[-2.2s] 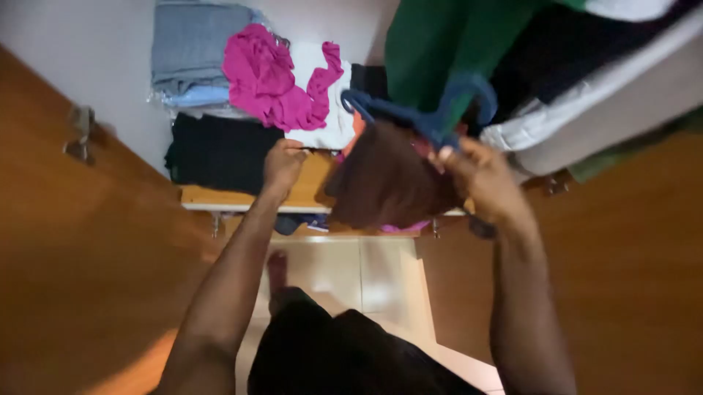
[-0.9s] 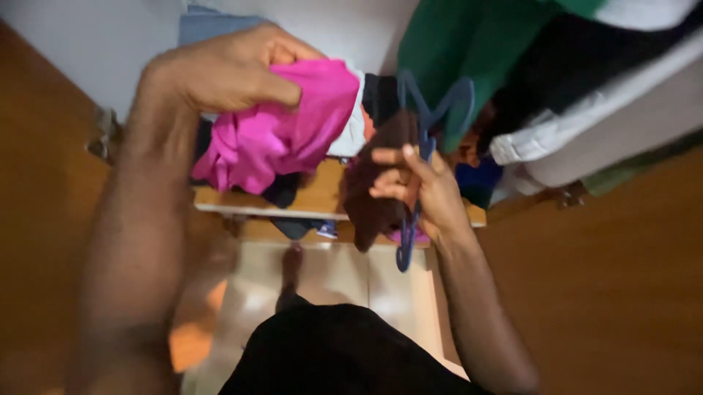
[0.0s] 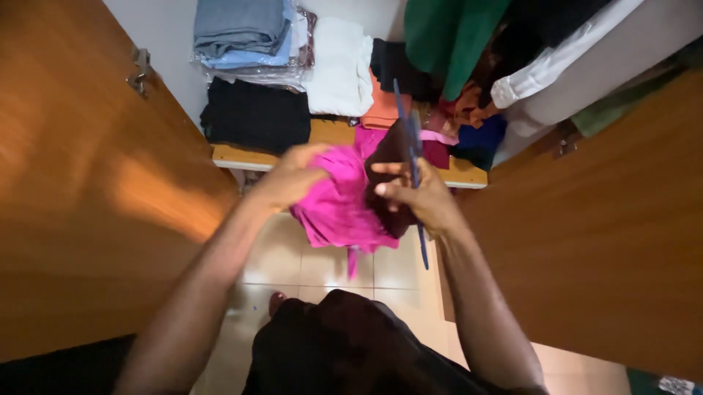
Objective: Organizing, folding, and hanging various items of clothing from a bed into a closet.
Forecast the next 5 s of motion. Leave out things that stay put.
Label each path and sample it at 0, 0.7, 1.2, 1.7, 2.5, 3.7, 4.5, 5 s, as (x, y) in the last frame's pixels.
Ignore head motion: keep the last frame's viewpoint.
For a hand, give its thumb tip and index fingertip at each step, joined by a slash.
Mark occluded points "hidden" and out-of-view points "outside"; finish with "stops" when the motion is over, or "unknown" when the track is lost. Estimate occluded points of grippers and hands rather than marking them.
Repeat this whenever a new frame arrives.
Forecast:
blue plastic hanger: (414, 165) (376, 163) (342, 59) (357, 28) stops
brown garment: (390, 187) (341, 187) (339, 144) (342, 100) (335, 83) stops
bright pink leggings: (338, 203) (289, 228) (233, 217) (261, 136) (308, 65) (345, 174) (333, 174) (321, 198)
left hand: (337, 173)/(350, 156) (274, 216)/(279, 220) (242, 194)/(250, 188) (258, 139)/(265, 147) (252, 82)/(255, 71) (335, 111)/(341, 108) (293, 116)/(301, 111) (289, 116)/(293, 114)
right hand: (382, 187)/(397, 171) (362, 178)/(363, 176) (352, 72)/(350, 65) (380, 23)/(380, 24) (363, 59)/(358, 58) (357, 143)/(349, 114) (379, 169)/(377, 163) (351, 194)/(340, 164)

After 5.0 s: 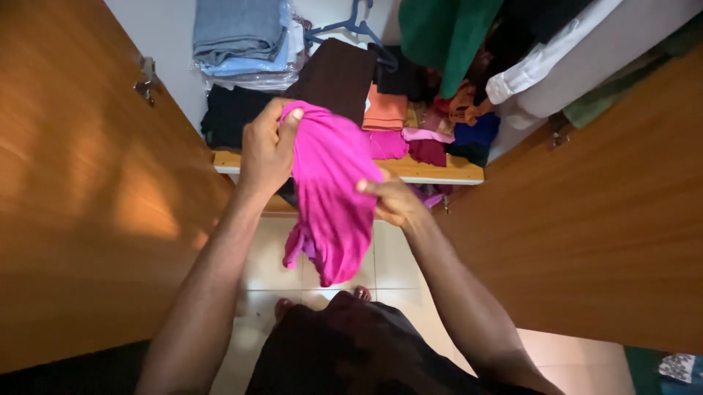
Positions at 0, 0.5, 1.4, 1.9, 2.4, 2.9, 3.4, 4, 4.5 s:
bright pink leggings: (332, 189) (364, 162) (361, 171) (357, 196) (356, 234) (356, 245) (371, 222) (382, 169) (368, 129)
left hand: (300, 110)/(302, 109) (363, 205)/(359, 181) (287, 130)/(312, 130) (314, 195)/(319, 197) (329, 204)/(336, 201) (351, 228)/(351, 212) (359, 249)/(362, 234) (340, 157)/(343, 155) (347, 50)/(341, 27)
right hand: (358, 187)/(345, 159) (390, 119)/(388, 106) (426, 185)/(414, 165) (377, 160)/(370, 148) (372, 238)/(363, 227) (378, 207)/(343, 219) (396, 179)/(380, 176) (397, 159)/(388, 154) (387, 133)/(380, 134)

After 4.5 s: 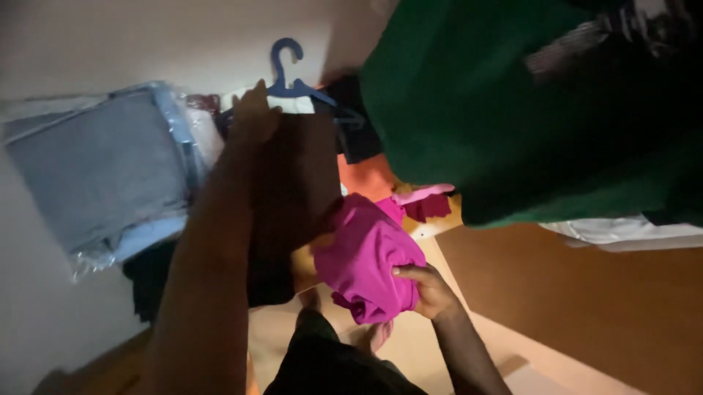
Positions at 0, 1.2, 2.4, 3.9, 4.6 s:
blue plastic hanger: (288, 90) outside outside outside outside
brown garment: (297, 176) outside outside outside outside
bright pink leggings: (368, 261) outside outside outside outside
left hand: (281, 110)/(261, 80) outside outside outside outside
right hand: (398, 272)/(383, 255) (471, 364)/(445, 349) outside outside outside

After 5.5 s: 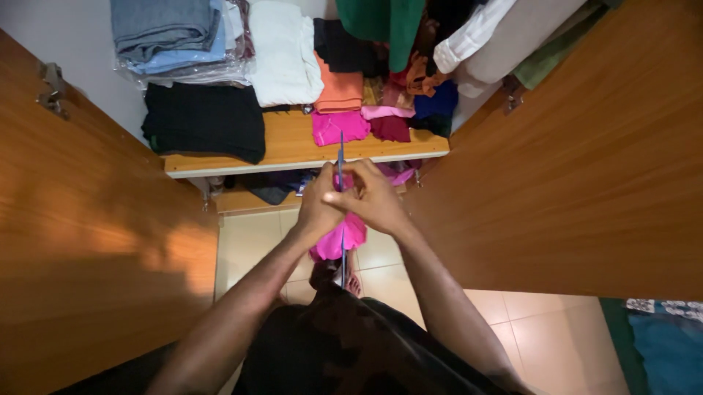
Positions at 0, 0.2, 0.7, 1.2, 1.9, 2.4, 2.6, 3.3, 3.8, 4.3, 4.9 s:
blue plastic hanger: (342, 197) (348, 187) (359, 165) (375, 129) outside hidden hidden hidden hidden hidden hidden
brown garment: (326, 272) (318, 261) (354, 234) (371, 220) outside outside outside outside outside hidden hidden
bright pink leggings: (341, 233) (331, 223) (308, 201) (337, 175) outside outside outside outside outside hidden hidden
left hand: (354, 189)/(342, 176) (341, 172)/(338, 157) (291, 173)/(288, 157) (343, 115)/(323, 56) outside unknown
right hand: (328, 198)/(338, 171) (343, 163)/(348, 163) (363, 127)/(360, 140) (390, 69)/(384, 93) outside unknown

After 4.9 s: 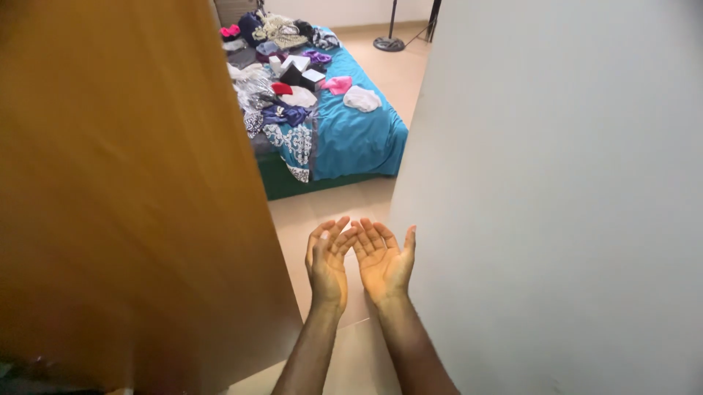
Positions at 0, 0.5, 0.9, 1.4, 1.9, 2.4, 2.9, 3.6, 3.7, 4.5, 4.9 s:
left hand: (324, 234)/(333, 222) (345, 159)/(353, 166) (325, 116)/(330, 122) (324, 82)/(327, 87) (386, 78)/(388, 81) (424, 46)/(421, 47) (430, 10)/(433, 16) outside outside outside (326, 25)/(323, 27)
right hand: (416, 228)/(380, 226) (403, 172)/(383, 175) (366, 120)/(354, 124) (367, 101)/(355, 104) (395, 79)/(387, 83) (409, 53)/(409, 59) (444, 12)/(435, 18) outside outside outside (305, 42)/(301, 48)

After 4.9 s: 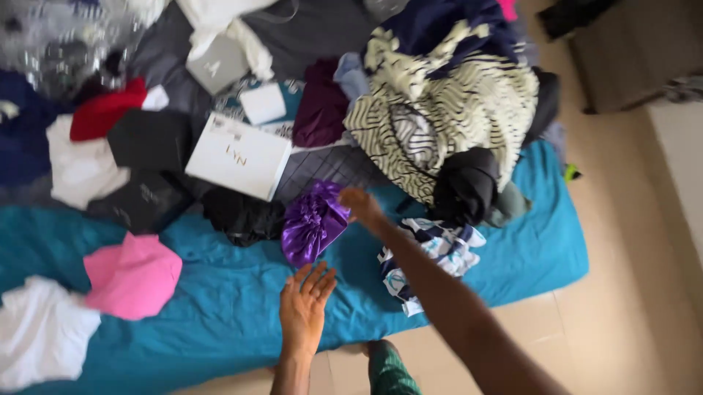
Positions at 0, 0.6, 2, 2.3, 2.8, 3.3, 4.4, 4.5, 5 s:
cream and black patterned garment: (445, 121) (469, 99) (398, 209) (391, 221) (371, 245) (356, 250) stops
navy garment with cream leaf print: (439, 38) (439, 38) (303, 170) (285, 176) (274, 172) (305, 181) stops
black pants: (543, 101) (543, 101) (543, 101) (543, 101) (540, 99) (477, 143) hidden hidden hidden
left hand: (291, 277)/(314, 264) (317, 240)/(335, 226) (329, 245)/(315, 234) (314, 242)/(303, 242) (325, 246)/(323, 239) (435, 217)/(394, 142) unknown
right hand: (347, 201)/(345, 191) (396, 134)/(405, 116) (347, 245)/(339, 238) (457, 149)/(495, 117) (484, 121)/(481, 104) (440, 184)/(441, 161) outside unknown

